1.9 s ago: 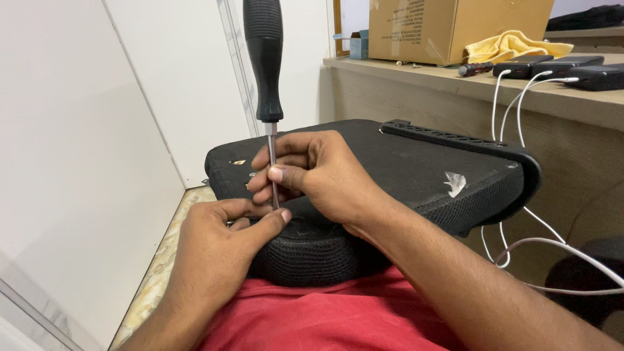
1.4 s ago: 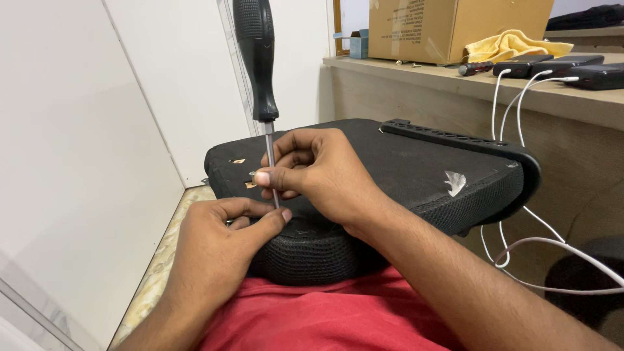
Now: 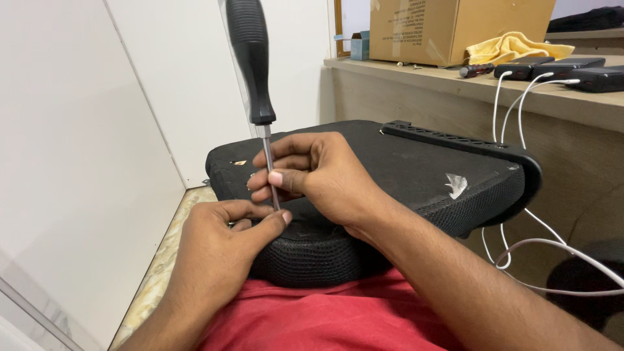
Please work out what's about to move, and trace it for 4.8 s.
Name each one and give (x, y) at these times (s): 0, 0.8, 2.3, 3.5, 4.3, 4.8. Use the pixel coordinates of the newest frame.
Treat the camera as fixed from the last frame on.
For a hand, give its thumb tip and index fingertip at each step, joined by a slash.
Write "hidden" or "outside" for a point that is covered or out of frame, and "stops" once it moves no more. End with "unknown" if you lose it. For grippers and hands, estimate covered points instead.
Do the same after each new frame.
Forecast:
black-handled screwdriver: (260, 103) (263, 105) (291, 104) (272, 104) (266, 106) (261, 105)
right hand: (273, 171)/(259, 159) (271, 167)/(254, 155) (285, 158)/(253, 157) (275, 162)/(258, 163) (265, 176)/(267, 171) (273, 172)/(256, 160)

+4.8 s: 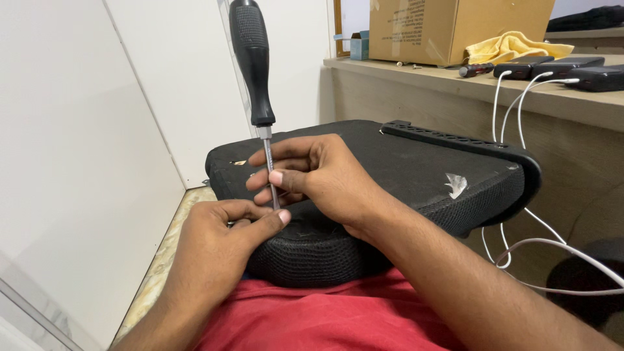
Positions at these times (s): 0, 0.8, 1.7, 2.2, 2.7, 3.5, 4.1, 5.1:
right hand: (273, 172)/(256, 161) (263, 176)/(264, 170) (266, 177)/(269, 168) (272, 176)/(257, 161) (267, 179)/(269, 170) (273, 176)/(261, 167) stops

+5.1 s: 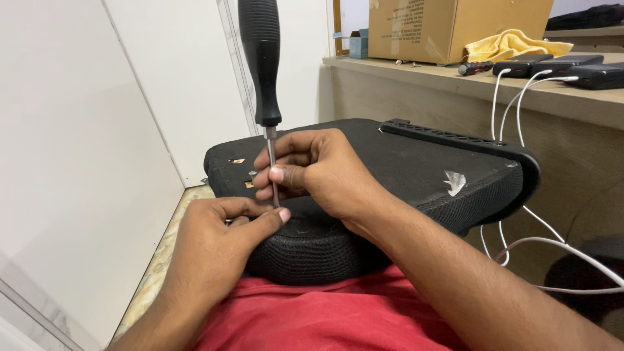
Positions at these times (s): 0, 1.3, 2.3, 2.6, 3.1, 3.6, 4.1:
left hand: (283, 213)/(278, 225) (283, 212)/(276, 223) (283, 215)/(275, 216) (284, 213)/(275, 217) (287, 212)/(276, 217) (285, 214)/(275, 217) (276, 208)/(278, 198)
right hand: (272, 167)/(261, 161) (269, 165)/(266, 161) (265, 166)/(268, 164) (263, 167)/(268, 164) (270, 163)/(258, 158) (267, 171)/(260, 167) (258, 169)/(263, 167)

